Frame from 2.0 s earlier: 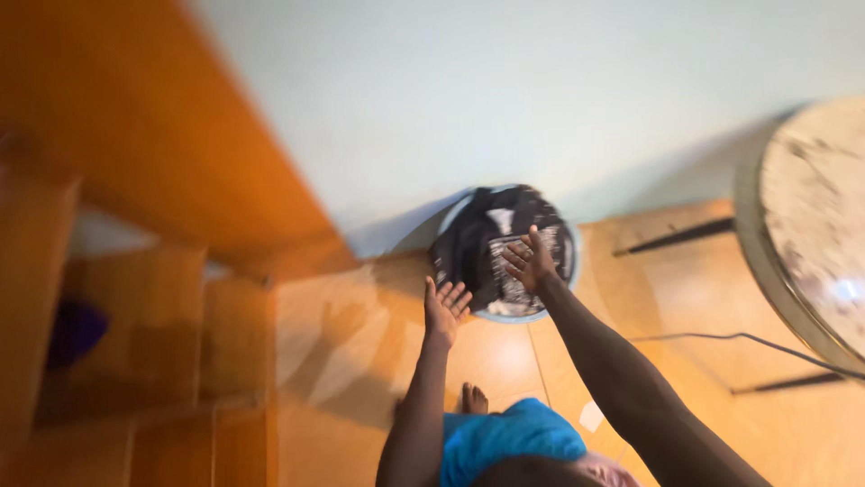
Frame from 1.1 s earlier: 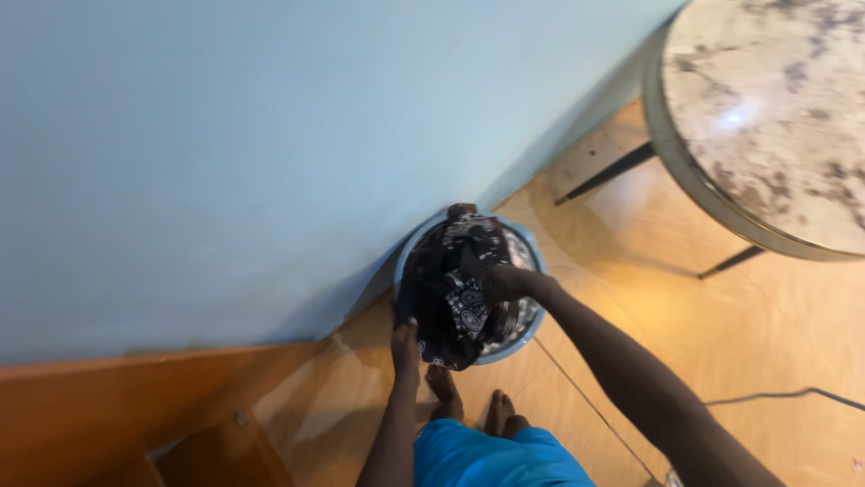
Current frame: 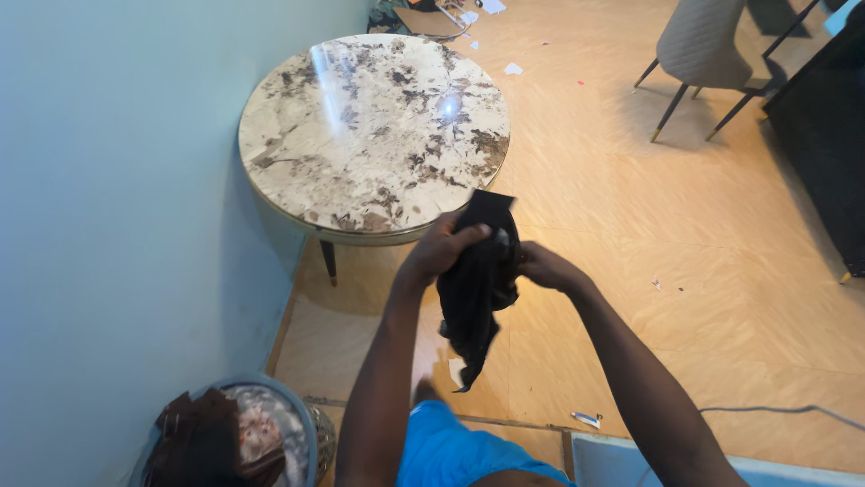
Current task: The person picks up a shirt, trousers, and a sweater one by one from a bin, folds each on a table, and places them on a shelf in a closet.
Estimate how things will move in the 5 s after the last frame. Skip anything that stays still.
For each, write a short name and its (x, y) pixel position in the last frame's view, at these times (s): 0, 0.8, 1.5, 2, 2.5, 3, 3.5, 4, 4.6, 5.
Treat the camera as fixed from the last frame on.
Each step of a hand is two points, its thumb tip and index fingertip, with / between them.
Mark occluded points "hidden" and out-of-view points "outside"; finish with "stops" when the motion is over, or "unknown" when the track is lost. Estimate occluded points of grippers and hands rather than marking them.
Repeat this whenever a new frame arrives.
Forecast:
black patterned shirt: (478, 277) (553, 72) outside (426, 110) (421, 130) (421, 135) (406, 136) (375, 136) (367, 112) (365, 134)
left hand: (486, 229)/(493, 224) (519, 101)/(516, 105) outside (381, 173)/(371, 200) (442, 139)/(424, 152) (443, 148)/(426, 166) (447, 193)/(456, 209) (355, 198)/(354, 193) (356, 146)/(366, 168) (401, 139)/(405, 163)
right hand: (510, 273)/(495, 267) (606, 7)/(607, 10) outside (382, 59)/(351, 36) (426, 90)/(397, 85) (408, 84)/(384, 88) (380, 111)/(356, 124) (338, 108)/(304, 118) (312, 100)/(281, 101) (344, 145)/(306, 160)

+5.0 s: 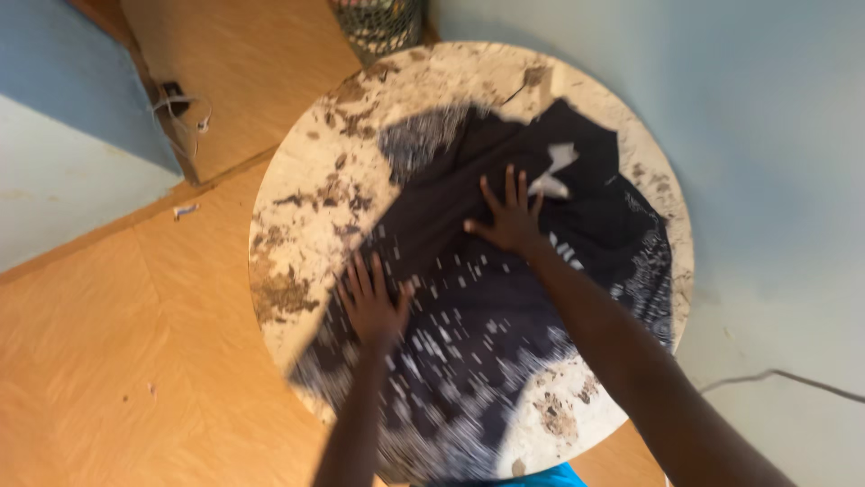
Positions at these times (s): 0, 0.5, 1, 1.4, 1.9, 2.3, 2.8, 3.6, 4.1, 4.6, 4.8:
black patterned shirt: (473, 277) (420, 244) (432, 267) (445, 276) (444, 268) (447, 275) (442, 286) (451, 273) (453, 284) (457, 281) (452, 287)
left hand: (407, 284)/(373, 255) (434, 313)/(410, 276) (501, 389)/(504, 341) (567, 388)/(561, 384) (497, 309)/(471, 294) (405, 387)/(400, 376) (381, 414)/(355, 385) (334, 436)/(326, 422) (343, 439)/(341, 432) (351, 435)/(345, 435) (336, 440)/(328, 437)
right hand: (465, 231)/(481, 181) (535, 300)/(545, 248) (592, 395)/(584, 342) (623, 341)/(616, 330) (570, 248)/(568, 219) (529, 259)/(523, 229) (454, 343)/(454, 326) (466, 360)/(463, 347) (467, 366)/(466, 351) (467, 363)/(468, 351) (463, 355)/(462, 343)

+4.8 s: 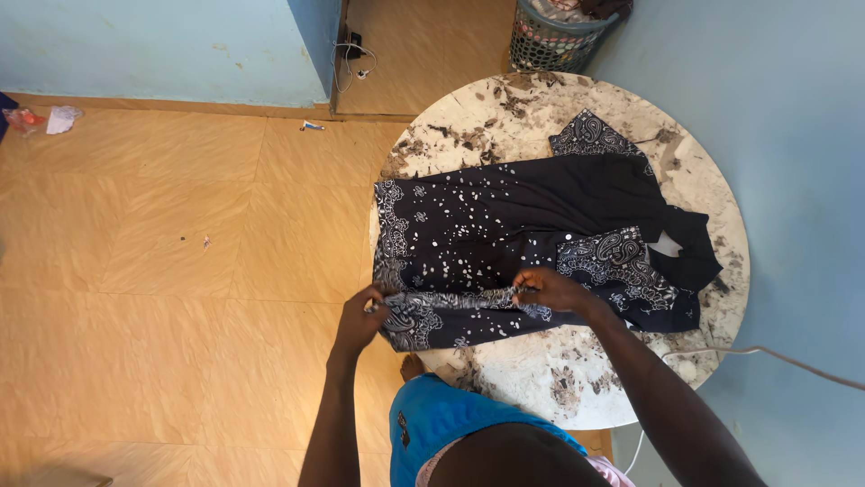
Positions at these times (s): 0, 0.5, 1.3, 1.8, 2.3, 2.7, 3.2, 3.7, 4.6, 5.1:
black patterned shirt: (534, 243) (534, 235) (534, 242) (526, 241) (536, 250) (539, 257) (533, 266) (520, 281) (546, 268) (530, 269)
left hand: (383, 310)/(379, 304) (379, 272)/(368, 261) (396, 280)/(390, 279) (434, 283)/(421, 260) (425, 266)/(437, 238) (432, 258)/(428, 239) (578, 209)/(570, 190) (575, 186)/(570, 182) (504, 224)/(516, 203) (427, 172)/(432, 141)
right hand: (512, 301)/(514, 295) (519, 255)/(518, 234) (532, 286)/(534, 266) (585, 258)/(591, 232) (600, 304)/(632, 288) (622, 322)/(650, 323) (667, 220)/(682, 218) (636, 207)/(654, 193) (650, 245)/(661, 231) (528, 211)/(532, 195)

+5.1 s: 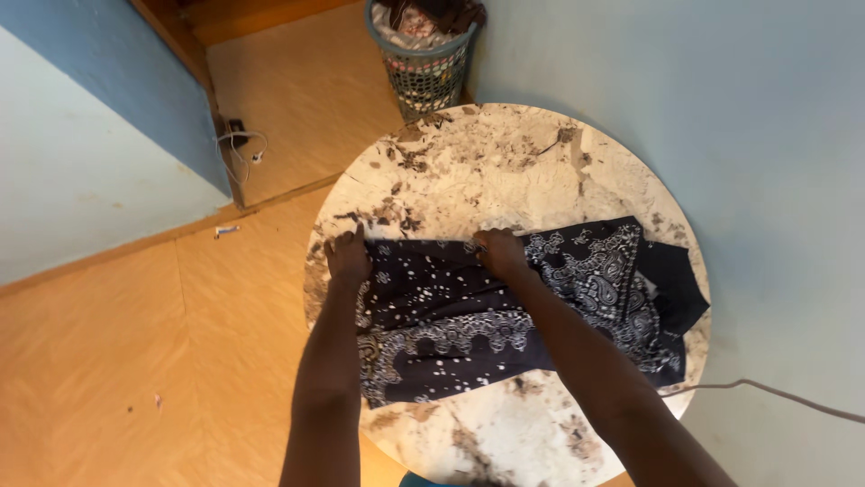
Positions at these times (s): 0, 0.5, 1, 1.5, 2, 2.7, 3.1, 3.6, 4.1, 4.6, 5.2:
black patterned shirt: (507, 311) (503, 311) (508, 311) (498, 300) (523, 309) (528, 337) (523, 355) (519, 336) (521, 317) (528, 336) (534, 374)
left hand: (367, 257)/(359, 224) (380, 346)/(369, 319) (393, 335)/(378, 306) (440, 410)/(405, 394) (494, 438)/(477, 435) outside/(483, 461) outside/(465, 478) (471, 418)/(467, 409) (468, 370)/(464, 357) (501, 472)/(506, 424) outside/(482, 484)
right hand: (480, 257)/(478, 239) (515, 318)/(512, 306) (575, 320)/(626, 308) (550, 254)/(558, 217) (546, 356)/(558, 321) outside/(533, 464) outside (578, 435)/(569, 429) (564, 409)/(579, 380) (539, 486)/(544, 428) outside/(558, 478)

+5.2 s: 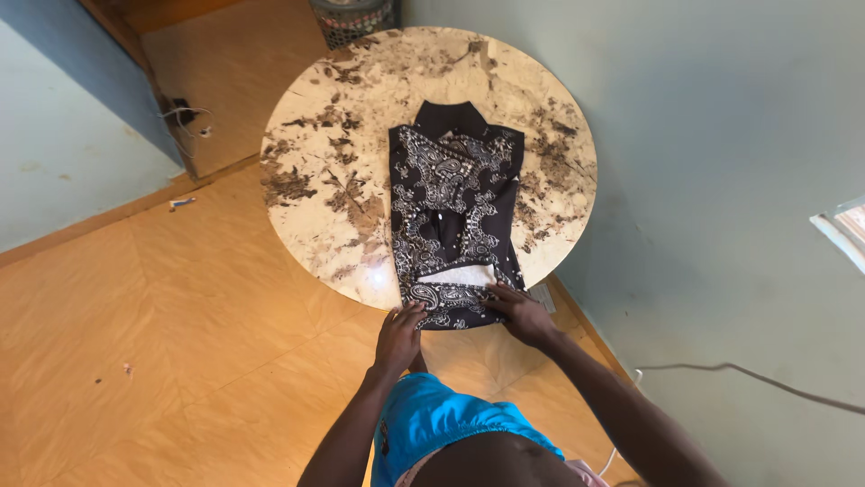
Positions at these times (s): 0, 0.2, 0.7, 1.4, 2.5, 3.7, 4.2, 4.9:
black patterned shirt: (456, 219) (454, 218) (448, 206) (456, 210) (464, 215) (484, 234) (489, 241) (491, 239)
left hand: (418, 329)/(424, 315) (418, 311)/(415, 303) (403, 223)/(397, 220) (443, 282)/(430, 243) (422, 237)/(412, 236) (449, 299)/(449, 269) (444, 258)/(433, 253) (481, 246)/(475, 216)
right hand: (507, 321)/(485, 299) (508, 309)/(500, 292) (491, 226)/(502, 201) (465, 296)/(465, 248) (526, 226)/(527, 231) (528, 305)/(509, 253) (547, 255)/(541, 242) (484, 246)/(491, 212)

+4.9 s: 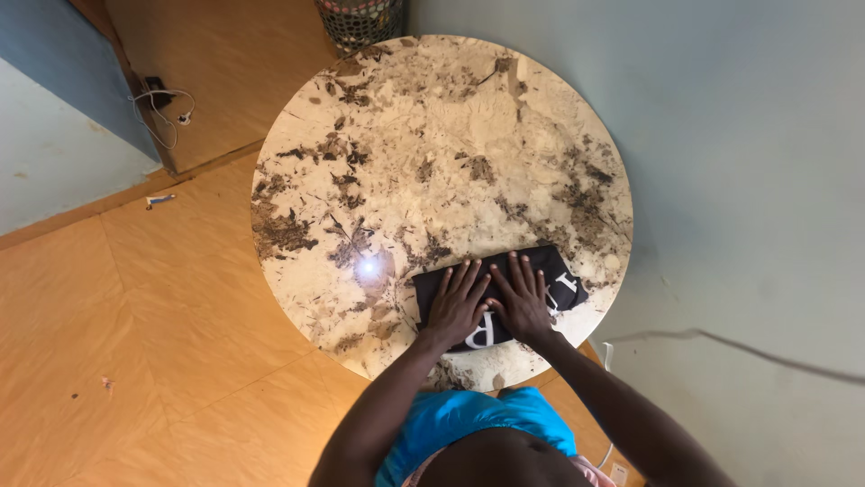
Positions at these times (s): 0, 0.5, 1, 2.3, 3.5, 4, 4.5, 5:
black patterned shirt: (497, 296) (495, 295) (498, 297) (486, 273) (488, 281) (475, 310) (325, 383) (157, 400)
left hand: (487, 305)/(482, 271) (460, 311)/(440, 284) (491, 279)/(467, 270) (464, 268)/(449, 272) (456, 257)/(449, 257) (458, 320)/(435, 303) (320, 414)/(287, 386) (143, 437)/(103, 408)
right hand: (488, 301)/(498, 264) (528, 266)/(546, 230) (517, 298)/(538, 286) (504, 287)/(511, 275) (521, 273)/(521, 254) (493, 297)/(483, 285) (345, 379)/(328, 348) (177, 393)/(193, 390)

